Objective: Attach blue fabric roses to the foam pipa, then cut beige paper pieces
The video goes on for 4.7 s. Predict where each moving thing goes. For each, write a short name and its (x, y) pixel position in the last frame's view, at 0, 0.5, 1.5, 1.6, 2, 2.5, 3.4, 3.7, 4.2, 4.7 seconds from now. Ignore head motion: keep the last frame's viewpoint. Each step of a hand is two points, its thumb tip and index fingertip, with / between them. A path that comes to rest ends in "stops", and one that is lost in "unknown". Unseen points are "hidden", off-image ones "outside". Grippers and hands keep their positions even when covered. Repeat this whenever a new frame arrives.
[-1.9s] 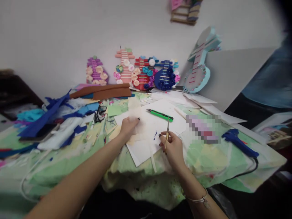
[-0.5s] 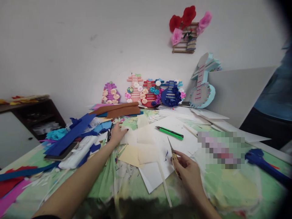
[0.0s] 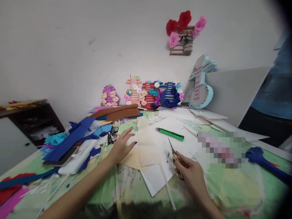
gold-handled scissors: (175, 158) (178, 151) (182, 147) (187, 147) (192, 153) stops
yellow-beige paper square: (133, 159) (133, 159) (133, 159) (133, 159) (150, 159) (155, 155) (157, 146) (155, 149) (153, 152) (153, 153)
thin yellow-beige paper sliver: hidden hidden hidden hidden (147, 166) (126, 154) hidden hidden hidden hidden
left hand: (135, 141)/(136, 136) (137, 175)/(140, 163) (130, 166)/(132, 166) (133, 168)/(135, 161) (136, 166)/(140, 164) (112, 162)/(114, 159) (150, 149)/(151, 153) (143, 155)/(147, 149) (141, 157)/(146, 147) (143, 156)/(146, 151)
right hand: (174, 158)/(175, 153) (176, 161)/(177, 147) (181, 161)/(180, 150) (186, 159)/(185, 150) (164, 154)/(159, 151) (165, 158)/(160, 153) (161, 146)/(161, 141) (161, 148)/(161, 145) (160, 150)/(161, 148) (159, 152)/(160, 151)

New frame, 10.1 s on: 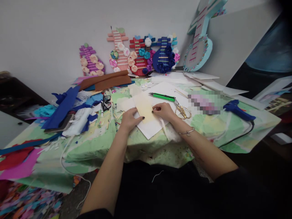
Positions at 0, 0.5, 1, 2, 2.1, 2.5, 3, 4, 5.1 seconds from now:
left hand: (143, 117)/(141, 110) (142, 117)/(140, 108) (141, 119)/(141, 109) (140, 119)/(142, 109) (140, 119)/(142, 109) (140, 119)/(142, 109) (140, 119)/(142, 110) (145, 122)/(146, 109) (145, 122)/(147, 110)

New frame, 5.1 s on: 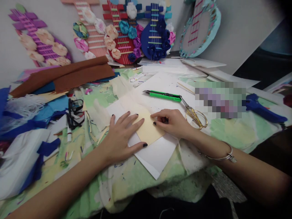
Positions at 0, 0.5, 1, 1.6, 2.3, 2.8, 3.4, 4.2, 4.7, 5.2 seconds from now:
gold-handled scissors: (193, 114) (193, 114) (193, 114) (193, 114) (205, 108) (192, 123) (184, 120) (183, 118) stops
left hand: (144, 143)/(144, 121) (145, 143)/(144, 121) (144, 143)/(147, 122) (155, 138)/(156, 124) (152, 138)/(154, 122) stops
right hand: (157, 122)/(151, 119) (157, 123)/(151, 119) (156, 122)/(151, 119) (180, 112)/(175, 111) (205, 114)/(197, 103) (199, 125)/(183, 121) (191, 121)/(179, 117) (190, 117)/(177, 116) stops

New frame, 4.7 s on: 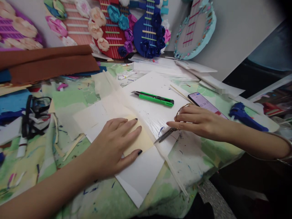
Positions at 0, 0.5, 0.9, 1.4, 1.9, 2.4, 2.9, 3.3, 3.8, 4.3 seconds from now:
gold-handled scissors: (172, 130) (172, 130) (172, 130) (175, 129) (177, 129) (179, 129) (177, 130) (175, 130) (176, 129) (177, 129)

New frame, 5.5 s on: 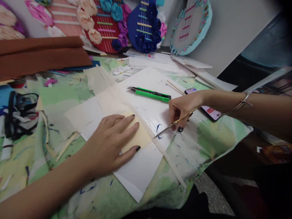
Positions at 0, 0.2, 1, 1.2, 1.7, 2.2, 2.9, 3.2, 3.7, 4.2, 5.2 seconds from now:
gold-handled scissors: (174, 123) (174, 124) (174, 124) (174, 124) (174, 124) (174, 125) (183, 128) (182, 149) (197, 127) (179, 112) (179, 112)
green utility knife: (150, 94) (150, 94) (150, 94) (150, 94) (150, 94) (150, 94) (150, 94) (150, 94) (150, 94) (150, 94) (175, 77)
right hand: (180, 131)/(175, 131) (180, 131)/(175, 131) (179, 134)/(175, 132) (179, 135)/(175, 133) (178, 136)/(175, 133) (179, 134)/(175, 132) (190, 139)/(185, 134) (191, 148)/(158, 135) (203, 134)/(182, 129) (172, 102)/(168, 100) (154, 80)/(153, 84)

